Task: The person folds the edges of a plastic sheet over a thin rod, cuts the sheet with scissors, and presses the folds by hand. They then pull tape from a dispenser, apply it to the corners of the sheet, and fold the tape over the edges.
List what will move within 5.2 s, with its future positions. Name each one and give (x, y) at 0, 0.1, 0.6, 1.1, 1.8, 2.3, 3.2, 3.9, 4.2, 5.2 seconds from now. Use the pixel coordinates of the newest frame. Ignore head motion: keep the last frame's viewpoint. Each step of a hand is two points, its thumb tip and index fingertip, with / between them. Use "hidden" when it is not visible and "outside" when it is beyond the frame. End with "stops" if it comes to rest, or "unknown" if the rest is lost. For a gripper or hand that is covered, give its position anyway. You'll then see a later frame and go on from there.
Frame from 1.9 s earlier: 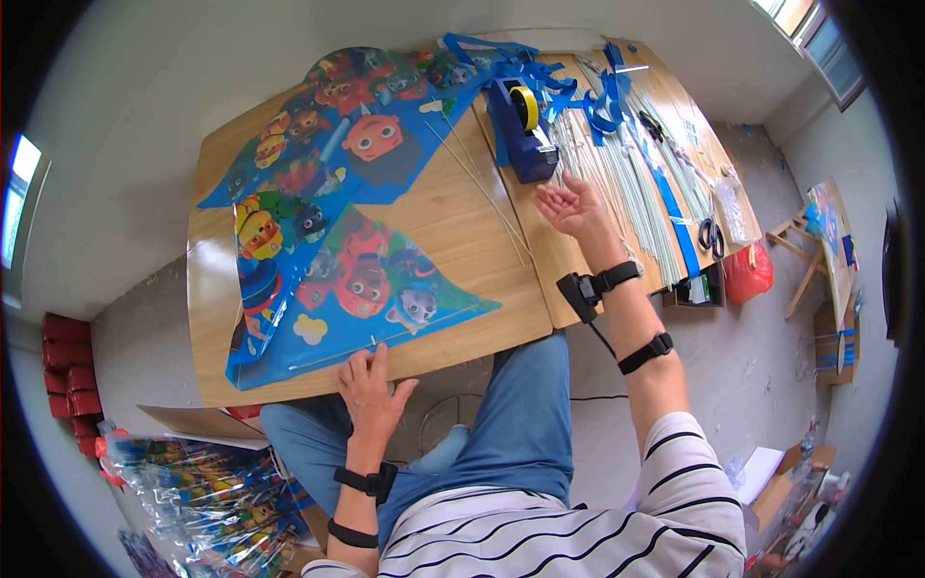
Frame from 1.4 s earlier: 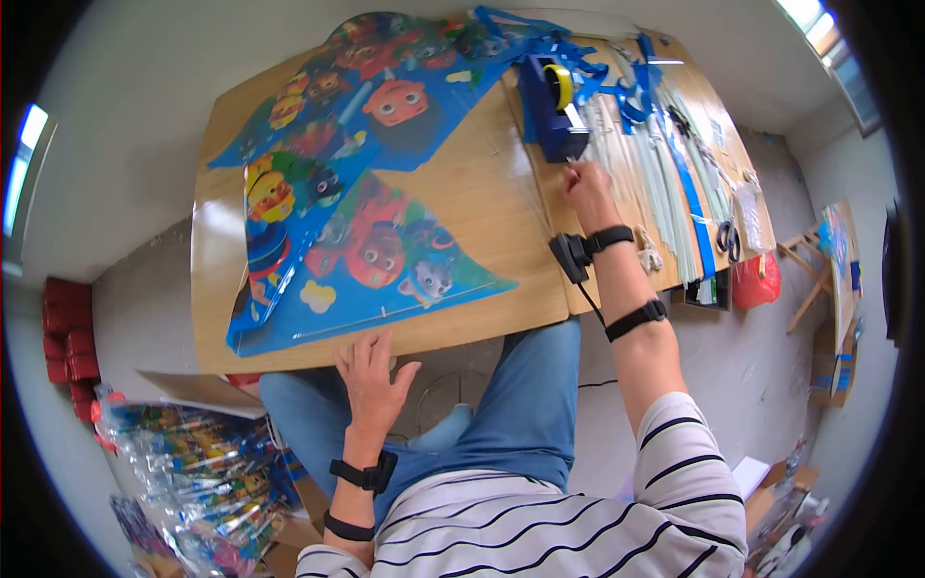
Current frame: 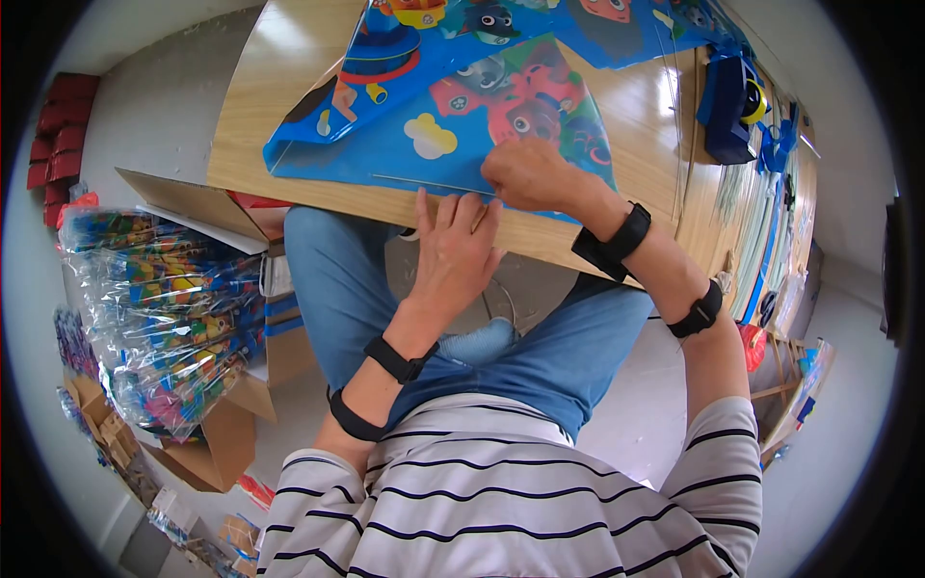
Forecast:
blue cartoon-printed plastic kite sheet: (441, 94) (441, 95) (446, 93) (447, 94) (449, 97) (472, 145) (505, 293) (585, 119) (477, 105) (499, 96)
left hand: (495, 251)/(497, 202) (495, 252)/(498, 201) (499, 254)/(498, 206) (501, 254)/(499, 204) (417, 206)/(403, 162) (307, 194)/(309, 184) (393, 252)/(385, 197) (173, 37)/(159, 20) (264, 23)/(246, 11) (470, 200)/(473, 103)
right hand: (503, 183)/(504, 182) (503, 183)/(504, 182) (497, 193)/(515, 187) (507, 192)/(517, 181) (511, 249)/(519, 210) (537, 285)/(536, 275) (839, 380)/(849, 387) (810, 205)/(812, 192) (670, 131)/(673, 125) (691, 135)/(689, 134)

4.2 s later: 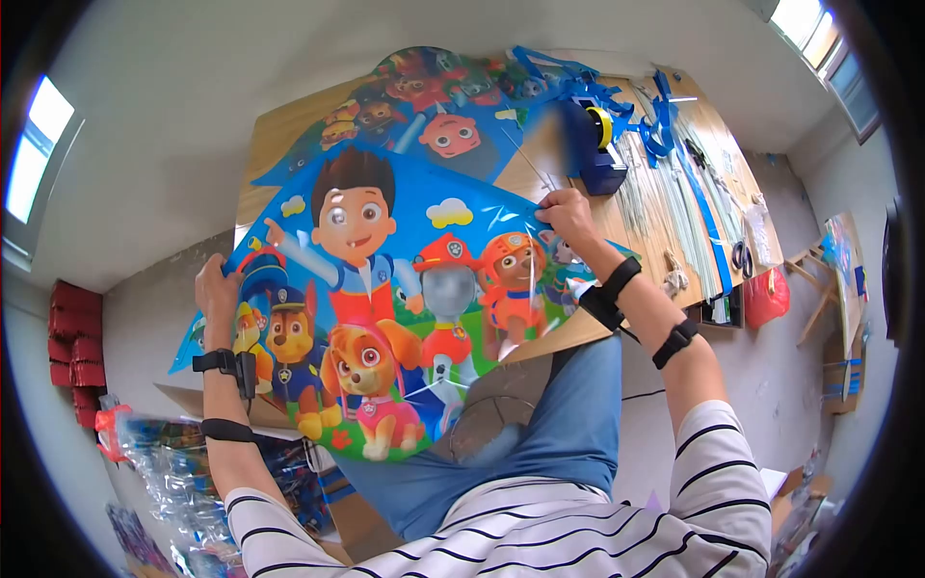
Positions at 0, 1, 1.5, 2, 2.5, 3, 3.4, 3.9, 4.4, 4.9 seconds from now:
blue cartoon-printed plastic kite sheet: (390, 289) (410, 268) (413, 271) (413, 268) (417, 263) (420, 262) hidden hidden hidden (419, 253)
thin white rod: hidden (539, 164) (540, 161) (538, 154) (536, 137) (663, 152) (659, 182) hidden hidden hidden
left hand: (238, 275)/(222, 269) (421, 353)/(392, 286) stops
right hand: (538, 214)/(540, 207) (565, 198)/(565, 198) (569, 197)/(568, 196) (564, 191)/(563, 191) (558, 187)/(558, 188) (670, 197)/(670, 198) (661, 222)/(661, 223) (593, 223)/(592, 221) (565, 169)/(564, 160) (553, 148)/(554, 141)

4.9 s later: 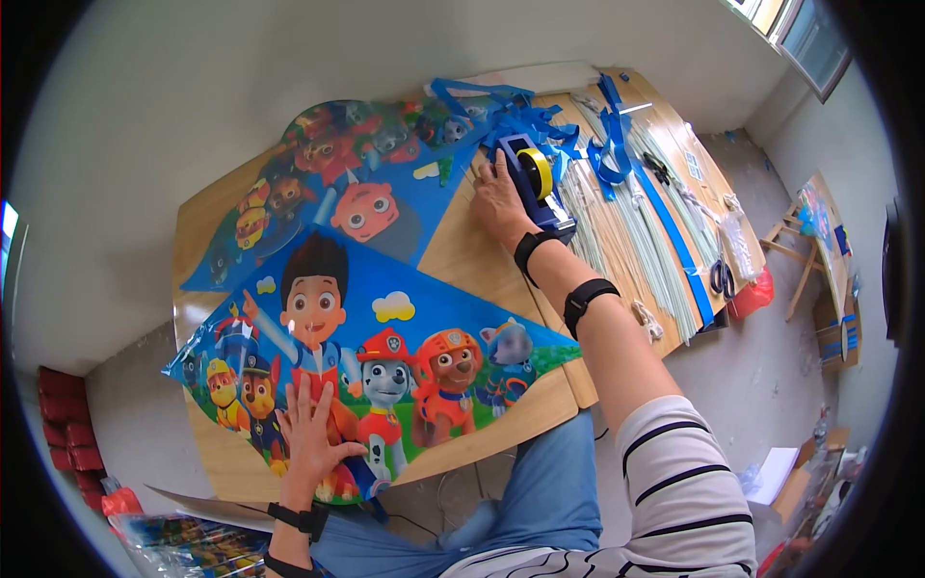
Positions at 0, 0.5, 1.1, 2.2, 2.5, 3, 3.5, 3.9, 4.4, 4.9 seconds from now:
blue cartoon-printed plastic kite sheet: (347, 361) (346, 370) (353, 361) (309, 361) (315, 408) (315, 408) (315, 408) (319, 358) (332, 388) (332, 378)
blue plastic ribbon strip: hidden hidden (566, 129) (560, 332) (500, 508) (492, 491) (495, 498) (526, 479) (509, 454) (505, 453)
left hand: (369, 453)/(329, 387) (367, 455)/(326, 390) (370, 455)/(328, 387) (330, 418)/(298, 357) (502, 526)/(505, 486) (414, 506)/(414, 512) (418, 503)/(426, 502) (394, 415)/(370, 387) (443, 451)/(433, 435) (506, 441)/(498, 436)
right hand: (487, 202)/(488, 192) outside (575, 150)/(565, 147) (584, 364)/(566, 355) (510, 505)/(500, 498) (575, 460)/(578, 441) (503, 503)/(505, 508) (521, 477)/(509, 473) (511, 447)/(498, 445) (520, 457)/(521, 460)

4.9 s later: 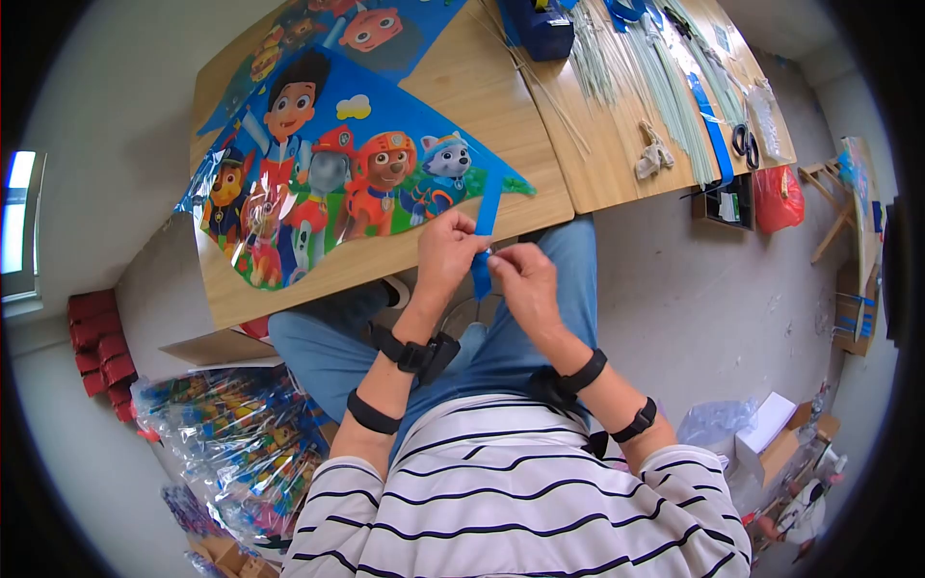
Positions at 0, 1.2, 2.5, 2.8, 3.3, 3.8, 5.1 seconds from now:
blue plastic ribbon strip: (481, 253) (486, 226) (504, 192) (505, 192) hidden hidden hidden
piece of clear tape: hidden hidden hidden hidden (558, 22) (557, 25) (502, 184)
left hand: (484, 240)/(476, 234) (486, 269)/(471, 262) (519, 250)/(506, 198) stops
right hand: (496, 257)/(498, 264) (500, 183)/(518, 171) (503, 179)/(519, 168) (503, 179)/(518, 169) (565, 11)/(571, 13) (563, 23)/(564, 27) (499, 178)/(506, 179)

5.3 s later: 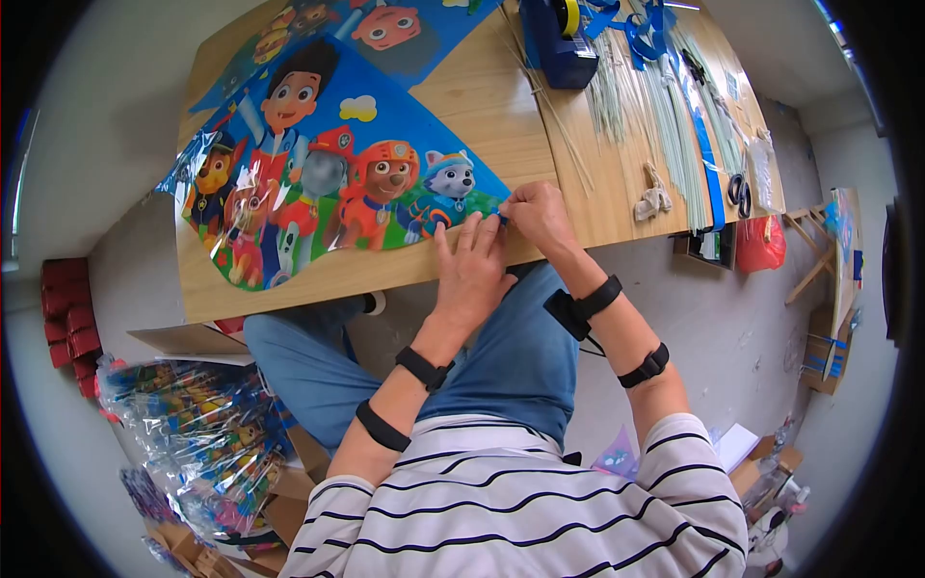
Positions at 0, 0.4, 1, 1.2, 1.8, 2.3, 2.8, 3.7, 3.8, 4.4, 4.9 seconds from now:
blue cartoon-printed plastic kite sheet: (306, 162) (308, 162) (309, 163) (308, 164) (308, 164) (307, 164) (296, 171) (307, 130) (294, 140) (306, 126) (317, 108)
blue plastic ribbon strip: (502, 218) hidden hidden hidden (502, 220) (496, 230) (488, 250) hidden hidden (434, 180) (434, 180)
left hand: (507, 280)/(503, 228) (507, 280)/(505, 225) (510, 283)/(503, 227) (510, 283)/(503, 229) (512, 282)/(502, 227) (506, 286)/(500, 238) (350, 250)/(326, 215) (481, 160)/(481, 127) (432, 186)/(426, 155) (317, 257)/(296, 230) (318, 258)/(298, 226)
right hand: (500, 207)/(507, 209) (503, 208)/(510, 210) (506, 206)/(508, 218) (515, 198)/(514, 214) (513, 204)/(526, 205) (503, 208)/(520, 199) (502, 203)/(522, 185) (274, 18)/(273, 11) (278, 60)/(273, 54) (387, 74)/(404, 65) (519, 51)/(521, 39)

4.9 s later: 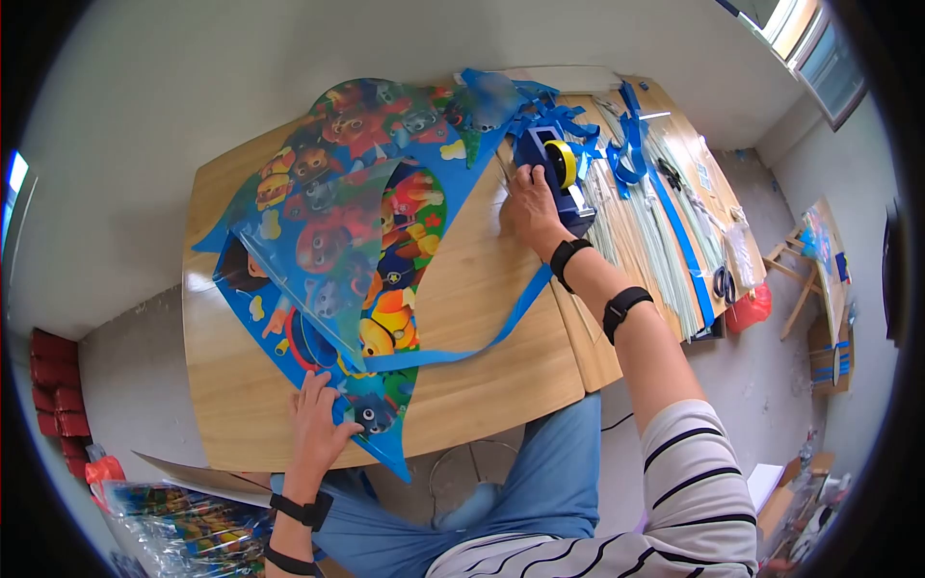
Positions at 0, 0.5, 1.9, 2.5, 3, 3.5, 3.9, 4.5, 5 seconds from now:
blue cartoon-printed plastic kite sheet: (340, 282) (340, 281) (344, 274) (333, 306) (315, 345) (324, 325) (303, 360) (317, 319) (357, 329)
blue plastic ribbon strip: (484, 347) (484, 347) (484, 347) (484, 347) (484, 347) (484, 347) (484, 347) (484, 347) (445, 378)
blue plastic ribbon strip: hidden hidden (518, 130) (437, 207) (399, 533) (402, 519) (366, 458) (368, 456) (358, 459)
left hand: (359, 430)/(337, 402) (355, 428)/(333, 400) (341, 422)/(323, 394) (333, 420)/(319, 395) (324, 427)/(315, 403) (331, 460)/(322, 435) (310, 494)/(304, 483) (326, 422)/(296, 406) (335, 414)/(311, 381)
right hand: (523, 208)/(523, 195) (516, 188)/(517, 180) (508, 168)/(509, 159) (460, 231)/(434, 188) (401, 547)/(428, 560) (411, 522)/(439, 537) (375, 466)/(395, 470) (383, 465)/(398, 464) (379, 472)/(397, 473)

